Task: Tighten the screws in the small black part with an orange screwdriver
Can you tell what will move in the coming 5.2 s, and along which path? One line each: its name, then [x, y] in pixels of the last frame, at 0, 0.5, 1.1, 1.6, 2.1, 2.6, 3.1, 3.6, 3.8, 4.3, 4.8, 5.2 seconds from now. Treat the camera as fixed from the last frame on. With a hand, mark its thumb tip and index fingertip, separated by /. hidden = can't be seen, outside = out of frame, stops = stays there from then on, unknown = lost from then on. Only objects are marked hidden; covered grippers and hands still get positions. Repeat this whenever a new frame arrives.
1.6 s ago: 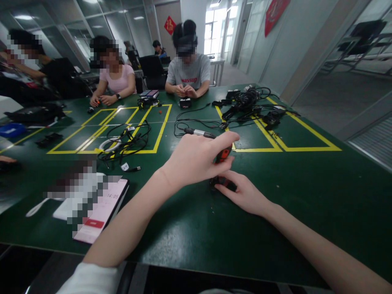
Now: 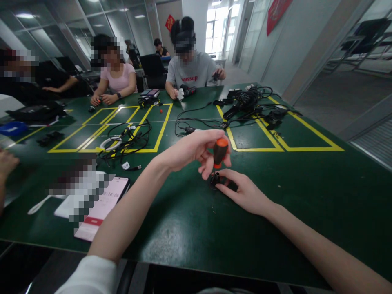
left hand: [231, 130]/[226, 156] [229, 140]/[232, 154] [233, 146]/[224, 149] [225, 136]/[229, 143] [230, 140]/[220, 143] [232, 141]/[233, 144] [227, 135]/[223, 142] [227, 127]/[226, 145] [231, 138]/[223, 143] [223, 126]/[224, 148] [236, 145]/[226, 153] [225, 135]/[228, 144]

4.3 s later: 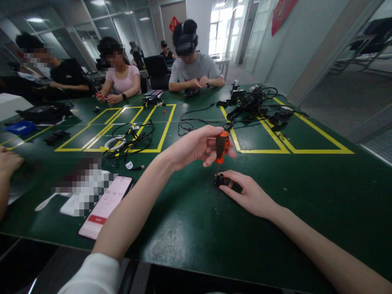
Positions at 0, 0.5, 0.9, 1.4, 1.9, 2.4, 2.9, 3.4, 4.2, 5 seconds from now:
left hand: [228, 127]/[229, 149] [242, 145]/[231, 154] [230, 136]/[233, 145] [234, 135]/[230, 149] [235, 147]/[231, 150] [234, 141]/[234, 143] [231, 134]/[227, 148] [235, 136]/[224, 147] [239, 135]/[226, 143] [234, 124]/[230, 149]

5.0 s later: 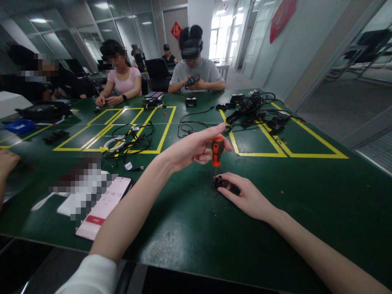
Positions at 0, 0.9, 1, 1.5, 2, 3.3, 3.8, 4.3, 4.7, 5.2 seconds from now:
left hand: [234, 127]/[229, 151] [227, 126]/[228, 150] [227, 131]/[228, 149] [236, 142]/[225, 147] [240, 151]/[227, 153] [232, 138]/[231, 134] [222, 132]/[224, 137] [230, 134]/[228, 141] [233, 140]/[227, 138] [226, 133]/[222, 140]

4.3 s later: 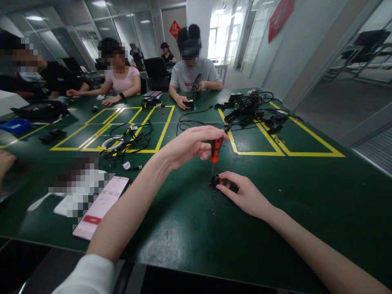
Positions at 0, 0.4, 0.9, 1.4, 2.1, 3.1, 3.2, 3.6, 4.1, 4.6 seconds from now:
left hand: [228, 132]/[225, 140] [231, 138]/[225, 137] [224, 131]/[220, 139] [232, 141]/[221, 142] [227, 136]/[221, 140] [229, 140]/[230, 138] [232, 142]/[228, 142] [226, 133]/[222, 139] [231, 135]/[222, 141] [234, 140]/[228, 147]

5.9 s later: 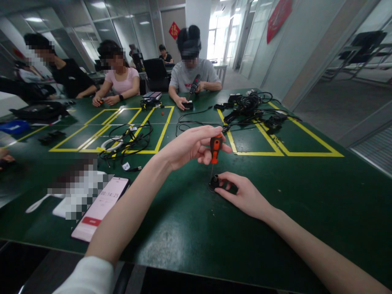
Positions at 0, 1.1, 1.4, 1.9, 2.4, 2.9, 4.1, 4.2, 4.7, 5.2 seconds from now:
left hand: [227, 129]/[222, 142] [235, 139]/[226, 149] [226, 127]/[224, 145] [229, 127]/[226, 145] [233, 137]/[231, 147] [226, 132]/[224, 145] [229, 125]/[225, 146] [225, 124]/[223, 145] [234, 143]/[221, 145] [228, 133]/[227, 148]

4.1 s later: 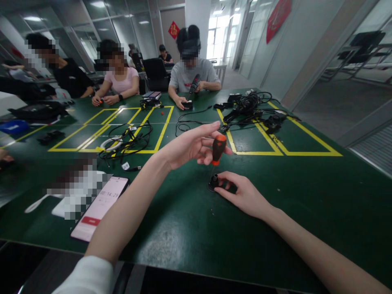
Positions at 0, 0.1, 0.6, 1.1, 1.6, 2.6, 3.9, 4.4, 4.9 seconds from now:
left hand: [228, 125]/[224, 145] [225, 124]/[222, 145] [234, 143]/[221, 145] [228, 133]/[227, 148] [235, 144]/[224, 145] [227, 121]/[223, 144] [229, 134]/[227, 145] [224, 131]/[226, 141] [223, 128]/[223, 145]

